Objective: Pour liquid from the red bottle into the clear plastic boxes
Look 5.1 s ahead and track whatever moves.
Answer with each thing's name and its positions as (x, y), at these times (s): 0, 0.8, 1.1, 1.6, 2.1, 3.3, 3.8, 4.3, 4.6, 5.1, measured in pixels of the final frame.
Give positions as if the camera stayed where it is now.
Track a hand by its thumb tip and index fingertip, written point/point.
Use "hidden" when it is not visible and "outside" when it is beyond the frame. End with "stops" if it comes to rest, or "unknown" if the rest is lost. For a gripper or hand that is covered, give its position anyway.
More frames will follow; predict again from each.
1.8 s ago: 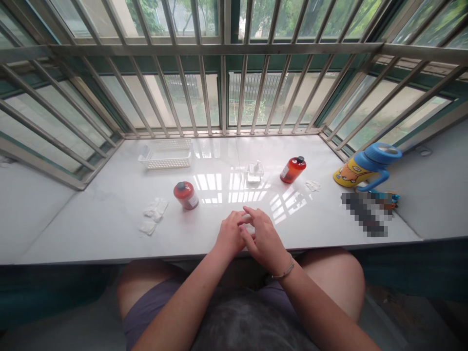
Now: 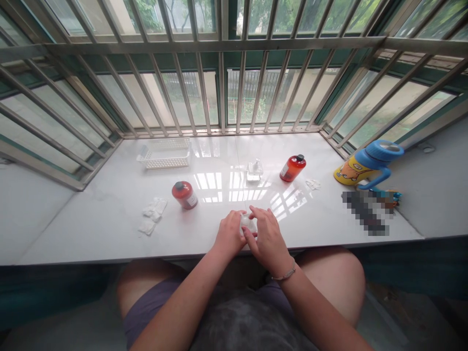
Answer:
right hand: (245, 228)/(248, 207) (255, 233)/(248, 214) (256, 233)/(251, 214) (255, 227)/(257, 209) (252, 229)/(252, 210) (248, 230)/(246, 212) (249, 231)/(244, 214) (245, 226)/(243, 208) (250, 231)/(245, 213) (243, 226)/(247, 205)

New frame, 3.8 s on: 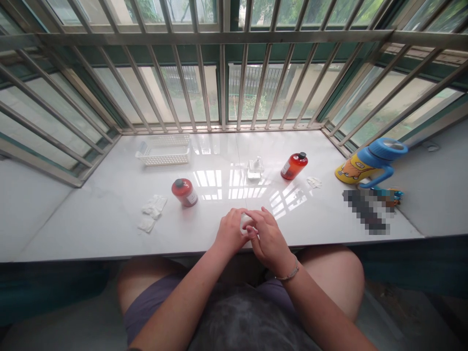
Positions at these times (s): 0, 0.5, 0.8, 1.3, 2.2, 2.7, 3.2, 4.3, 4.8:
white tissue: (246, 221) (246, 223) (246, 222) (249, 223) (248, 221) (249, 221) (249, 219) (259, 215) (258, 217)
left hand: (250, 227)/(248, 215) (248, 227)/(248, 215) (250, 228)/(248, 213) (252, 227)/(248, 214) (249, 228)/(242, 207) (249, 229)/(244, 207) (250, 230)/(244, 207) (255, 231)/(246, 212) (253, 230)/(247, 212)
right hand: (250, 229)/(245, 212) (246, 225)/(244, 206) (251, 229)/(246, 211) (244, 224)/(248, 203) (247, 227)/(253, 201) (247, 225)/(252, 203) (248, 223)/(259, 201) (258, 220)/(274, 201) (257, 223)/(272, 205)

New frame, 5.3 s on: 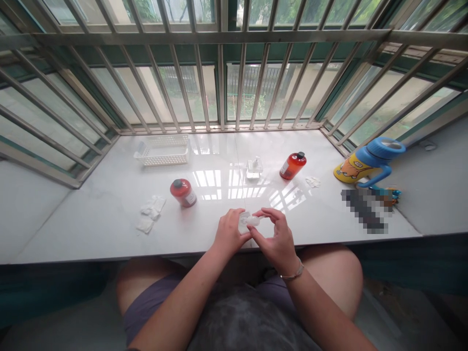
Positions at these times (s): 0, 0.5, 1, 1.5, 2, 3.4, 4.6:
white tissue: (252, 221) (252, 225) (257, 231) (259, 235) (277, 224) (322, 186) (322, 186)
left hand: (253, 230)/(246, 212) (254, 231)/(245, 213) (249, 231)/(245, 213) (250, 231)/(245, 213) (254, 232)/(246, 212) (255, 233)/(246, 211) (190, 210)/(169, 196)
right hand: (252, 227)/(262, 210) (254, 230)/(261, 215) (256, 234)/(263, 221) (256, 237)/(263, 227) (276, 227)/(287, 216) (278, 217)/(278, 211) (239, 224)/(251, 201)

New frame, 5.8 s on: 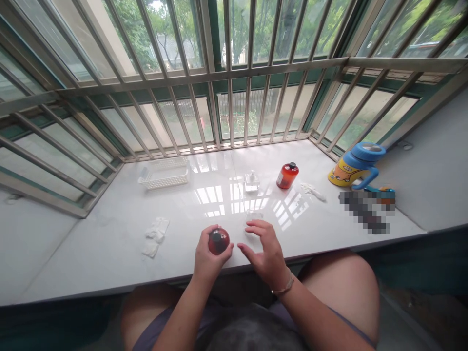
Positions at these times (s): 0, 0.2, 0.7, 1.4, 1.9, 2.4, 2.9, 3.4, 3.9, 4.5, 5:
red bottle with white label: (219, 242) (227, 244) stops
black bottle cap: (216, 237) (224, 240) (227, 239) (228, 243) (228, 242) (227, 239) (226, 240) (227, 241) (228, 243) (227, 240) (245, 224)
left hand: (230, 244)/(217, 229) (237, 246)/(225, 231) (239, 250)/(228, 232) (240, 249)/(229, 233) (238, 249)/(229, 235) (239, 249)/(228, 231) (240, 250)/(228, 232) (234, 245)/(228, 232) (234, 245)/(229, 233) (239, 249)/(228, 232) (241, 250)/(227, 231)
right hand: (241, 244)/(246, 231) (221, 253)/(228, 235) (229, 245)/(231, 238) (230, 255)/(231, 228) (225, 254)/(228, 228) (231, 246)/(233, 228) (235, 248)/(234, 234) (225, 246)/(225, 235) (228, 246)/(222, 241) (232, 248)/(227, 237) (249, 227)/(251, 219)

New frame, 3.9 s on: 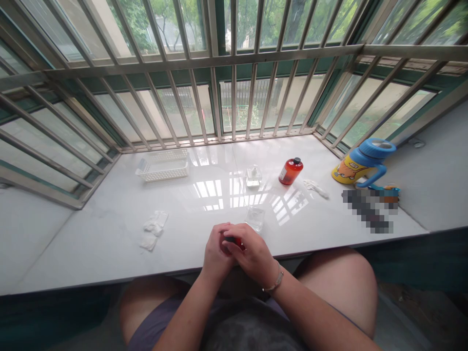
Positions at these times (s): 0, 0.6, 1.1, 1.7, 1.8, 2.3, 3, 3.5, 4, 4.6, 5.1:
clear square plastic box: (256, 218) (256, 218) (256, 218) (256, 218) (256, 218) (256, 218) (256, 228) (256, 228) (256, 233) (257, 237) (257, 239)
red bottle with white label: (233, 242) (231, 241) (230, 240) (231, 240) (230, 240) (230, 240) (230, 240) (229, 242) (226, 243) (223, 244) (223, 245)
black bottle cap: (230, 239) (229, 236) (248, 220) (292, 210) stops
left hand: (235, 240)/(230, 228) (240, 244)/(229, 227) (242, 245)/(228, 226) (242, 246)/(229, 226) (242, 246)/(229, 226) (242, 246)/(229, 226) (242, 246)/(229, 226) (242, 250)/(228, 229) (240, 252)/(221, 226) (233, 253)/(217, 232) (235, 251)/(223, 230)
right hand: (230, 242)/(224, 237) (233, 243)/(229, 233) (252, 223)/(254, 214) (291, 206)/(292, 210) (292, 205)/(292, 209) (264, 224)/(266, 205) (256, 239)/(265, 216) (252, 238)/(257, 214) (252, 241)/(261, 221) (253, 246)/(261, 225) (255, 252)/(259, 222)

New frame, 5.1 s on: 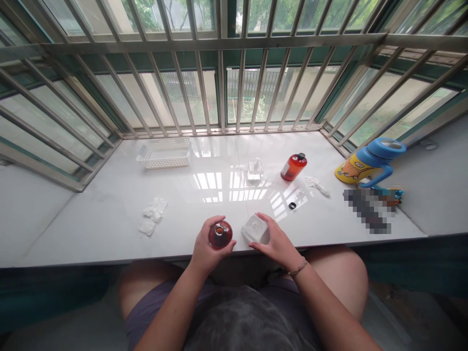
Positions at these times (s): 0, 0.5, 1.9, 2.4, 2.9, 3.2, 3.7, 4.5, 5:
red bottle with white label: (220, 234) (221, 235) (222, 235) (219, 238) (215, 241) (217, 240) (223, 239) (223, 242) (224, 243)
left hand: (232, 241)/(222, 220) (233, 242)/(221, 221) (234, 243)/(220, 221) (228, 248)/(215, 221) (218, 254)/(218, 226) (222, 249)/(215, 223) (229, 247)/(226, 222) (227, 252)/(230, 227) (229, 255)/(230, 227)
right hand: (251, 243)/(257, 215) (247, 238)/(257, 217) (251, 245)/(257, 222) (253, 246)/(259, 223) (248, 247)/(254, 222) (248, 247)/(253, 222) (249, 247)/(254, 222) (251, 245)/(251, 223) (253, 243)/(249, 223)

